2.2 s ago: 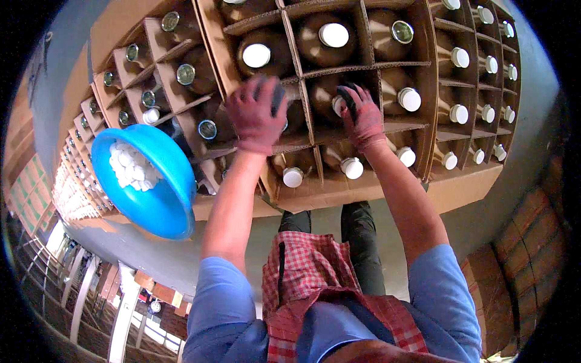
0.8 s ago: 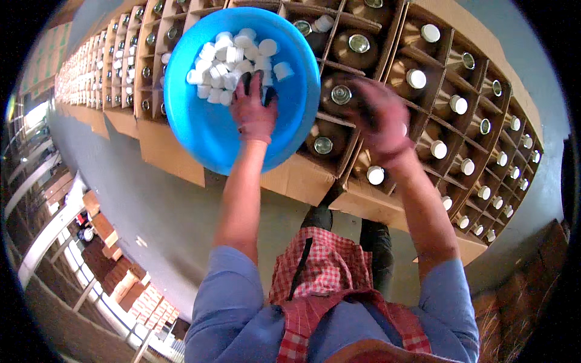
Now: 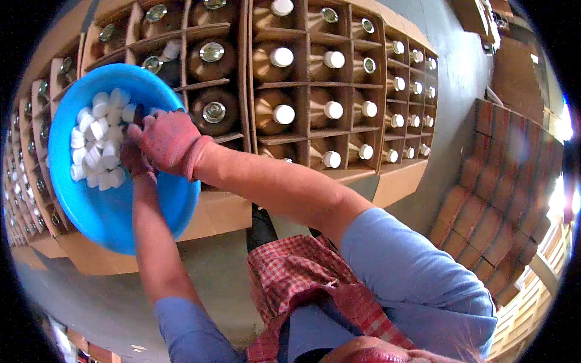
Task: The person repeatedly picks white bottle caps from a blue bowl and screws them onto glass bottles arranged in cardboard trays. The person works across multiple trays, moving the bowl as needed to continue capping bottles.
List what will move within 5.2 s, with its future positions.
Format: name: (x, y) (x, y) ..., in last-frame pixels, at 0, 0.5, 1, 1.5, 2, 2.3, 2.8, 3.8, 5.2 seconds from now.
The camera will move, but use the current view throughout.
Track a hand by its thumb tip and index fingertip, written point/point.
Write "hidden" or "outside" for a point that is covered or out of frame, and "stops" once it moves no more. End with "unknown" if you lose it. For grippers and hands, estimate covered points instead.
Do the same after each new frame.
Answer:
handful of white caps: (145, 123) (153, 134) (142, 150) (215, 179) (338, 135) (357, 108) (367, 111) (329, 97) (281, 165)
white bottle cap: hidden hidden hidden (338, 96) (365, 68) (356, 67) (373, 67) stops
white bottle cap: hidden hidden hidden hidden hidden hidden (366, 87) (363, 20) (372, 25)
left hand: (151, 131)/(141, 123) (170, 148)/(160, 131) (166, 147)/(150, 133) (213, 193)/(172, 152) (334, 149)/(319, 107) (353, 122)/(338, 81) (362, 115)/(343, 81) (316, 94)/(306, 72) (264, 176)/(265, 153)
right hand: (149, 146)/(144, 132) (170, 151)/(159, 136) (173, 154)/(160, 141) (334, 105)/(342, 89) (356, 64)/(361, 56) (348, 63)/(350, 60) (355, 84)/(343, 69) (349, 19)/(359, 11) (318, 9)/(326, 5)

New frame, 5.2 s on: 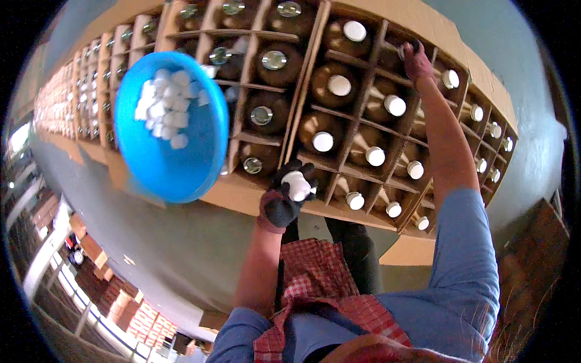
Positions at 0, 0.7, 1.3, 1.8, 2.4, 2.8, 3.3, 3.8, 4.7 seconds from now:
blue plastic bowl: (171, 127) (167, 124) (106, 94) stops
handful of white caps: (296, 185) (169, 216) (135, 180) (183, 144) (180, 137) (174, 146) stops
white bottle cap: (407, 50) (395, 53) (395, 53) (395, 53) (395, 53) hidden hidden hidden hidden
white bottle cap: hidden hidden (202, 170) (223, 162) (209, 152) (214, 154) (225, 152) (212, 155) (212, 155)
white bottle cap: hidden hidden (173, 112) (173, 112) (173, 112) (173, 108) (177, 115) (170, 117) (267, 166)
white bottle cap: hidden hidden (210, 117) (210, 117) (210, 117) (210, 117) (210, 117) (213, 113) (279, 113)
left hand: (278, 188)/(294, 167) (176, 221)/(181, 201) (150, 186)/(147, 167) (196, 151)/(185, 133) (198, 153)/(191, 132) (181, 116)/(179, 105) (179, 117)/(180, 105) (174, 125)/(174, 108) (277, 166)/(278, 147)
right hand: (402, 44)/(414, 41) (231, 149)/(236, 147) (155, 134)/(161, 127) (227, 164)/(248, 153) (220, 168)/(218, 153) (213, 158)/(226, 149) (223, 151)/(233, 141) (200, 117)/(223, 109) (261, 115)/(275, 102)

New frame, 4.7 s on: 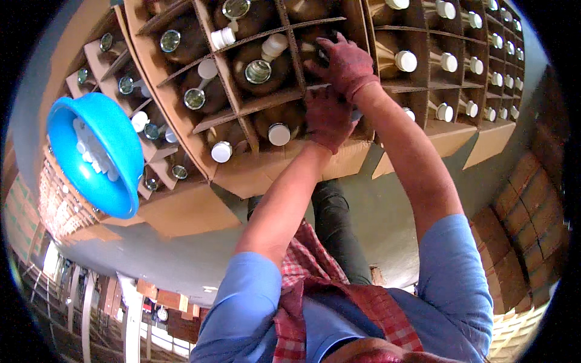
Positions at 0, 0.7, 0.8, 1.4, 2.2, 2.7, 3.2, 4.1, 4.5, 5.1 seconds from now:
white bottle cap: (207, 69) (207, 69) (207, 69) (207, 69) (207, 78) (198, 88) (204, 94) (194, 100) stops
white bottle cap: (275, 45) (275, 45) (275, 45) (275, 45) (281, 50) (263, 72) stops
white bottle cap: (222, 38) (222, 38) (222, 38) (222, 38) (222, 38) (222, 38) (229, 34) (264, 16) (195, 40) (210, 22)
handful of white caps: hidden hidden hidden hidden hidden hidden hidden hidden (135, 102) (138, 118)
left hand: (358, 111)/(349, 89) (357, 138)/(361, 126) (357, 132)/(360, 122) (360, 122)/(365, 109) (219, 90)/(198, 62) (229, 101)/(204, 71) (235, 99)/(217, 68) (141, 94)/(120, 86) (141, 107)/(125, 95) (145, 112)/(130, 104)
right hand: (311, 62)/(318, 42) (310, 53)/(314, 41) (308, 54)/(312, 40) (307, 55)/(312, 37) (290, 59)/(285, 30) (257, 81)/(256, 57) (236, 52)/(245, 29) (258, 31)/(270, 15) (200, 43)/(193, 22) (191, 30)/(204, 5)

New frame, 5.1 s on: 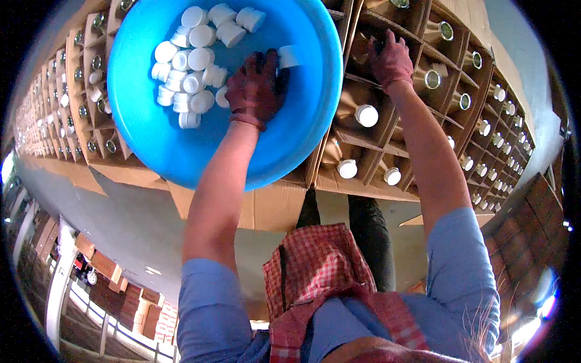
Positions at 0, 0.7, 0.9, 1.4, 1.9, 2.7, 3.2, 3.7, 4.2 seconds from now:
handful of white caps: (271, 74) (253, 101) (244, 102) (400, 145) (427, 144) (433, 131) (435, 101) (417, 61) (393, 32)
white bottle cap: (289, 56) (391, 73) (413, 80) (453, 97) (458, 99) (447, 90) (469, 104) stops
white bottle cap: hidden hidden hidden hidden hidden hidden hidden (456, 72) (470, 55)
white bottle cap: hidden hidden hidden hidden hidden hidden hidden (413, 41) (399, 10)
left hand: (284, 75)/(273, 53) (258, 101)/(248, 85) (248, 105)/(238, 89) (391, 140)/(384, 101) (420, 135)/(414, 111) (425, 101)/(422, 102) (429, 88)/(421, 75) (411, 42)/(396, 29) (392, 11)/outside
right hand: (369, 44)/(389, 34) (274, 95)/(264, 78) (257, 104)/(251, 88) (456, 108)/(464, 91) (429, 87)/(441, 73) (455, 83)/(444, 81) (425, 116)/(430, 96) (459, 73)/(455, 62) (464, 49)/(470, 44)

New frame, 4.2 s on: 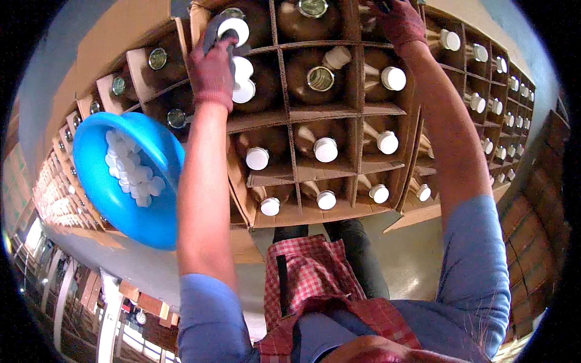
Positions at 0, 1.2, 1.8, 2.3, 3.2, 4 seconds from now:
handful of white caps: (239, 62) (283, 4) (320, 8) (310, 5) stops
white bottle cap: (381, 9) (395, 12) stops
white bottle cap: (233, 32) (231, 17) stops
white bottle cap: (337, 57) (336, 61) (333, 56) (337, 55) (311, 75) (310, 74)
left hand: (228, 38)/(227, 24) outside (326, 24)/outside (313, 19)/outside (185, 201)/(158, 191) (304, 197)/(307, 193)
right hand: (371, 6)/outside (332, 72)/(322, 58) (317, 58)/(320, 46) (320, 64)/(314, 52) (295, 82)/(311, 58) (513, 139)/(515, 142)

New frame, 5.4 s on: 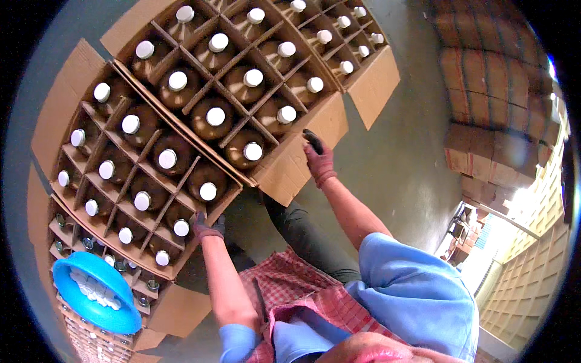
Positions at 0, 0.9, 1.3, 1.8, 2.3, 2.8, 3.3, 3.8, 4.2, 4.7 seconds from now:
blue plastic bowl: (96, 292) (96, 292) (96, 292) (96, 292) (96, 292) (96, 292) (102, 306) (98, 326) stops
white bottle cap: hidden hidden hidden hidden hidden hidden hidden (126, 282) (126, 282) (134, 299)
white bottle cap: hidden hidden hidden hidden hidden hidden hidden (126, 256) (126, 256) (137, 272)
left hand: (195, 213)/(200, 209) (181, 244)/(184, 247) (193, 236)/(195, 242) (209, 216)/(203, 223) (202, 291)/(193, 288) (150, 315)/(148, 312) (135, 322)/(135, 315) (152, 349)/(150, 343) (163, 331)/(156, 324) (128, 280)/(122, 279)
right hand: (305, 143)/(307, 133) (370, 42)/(374, 39) (367, 38)/(364, 30) (338, 66)/(334, 57) (283, 208)/(277, 202) (143, 240)/(143, 227) (120, 295)/(116, 283) (205, 312)/(201, 302) (184, 290)/(182, 280) (122, 271)/(113, 260)

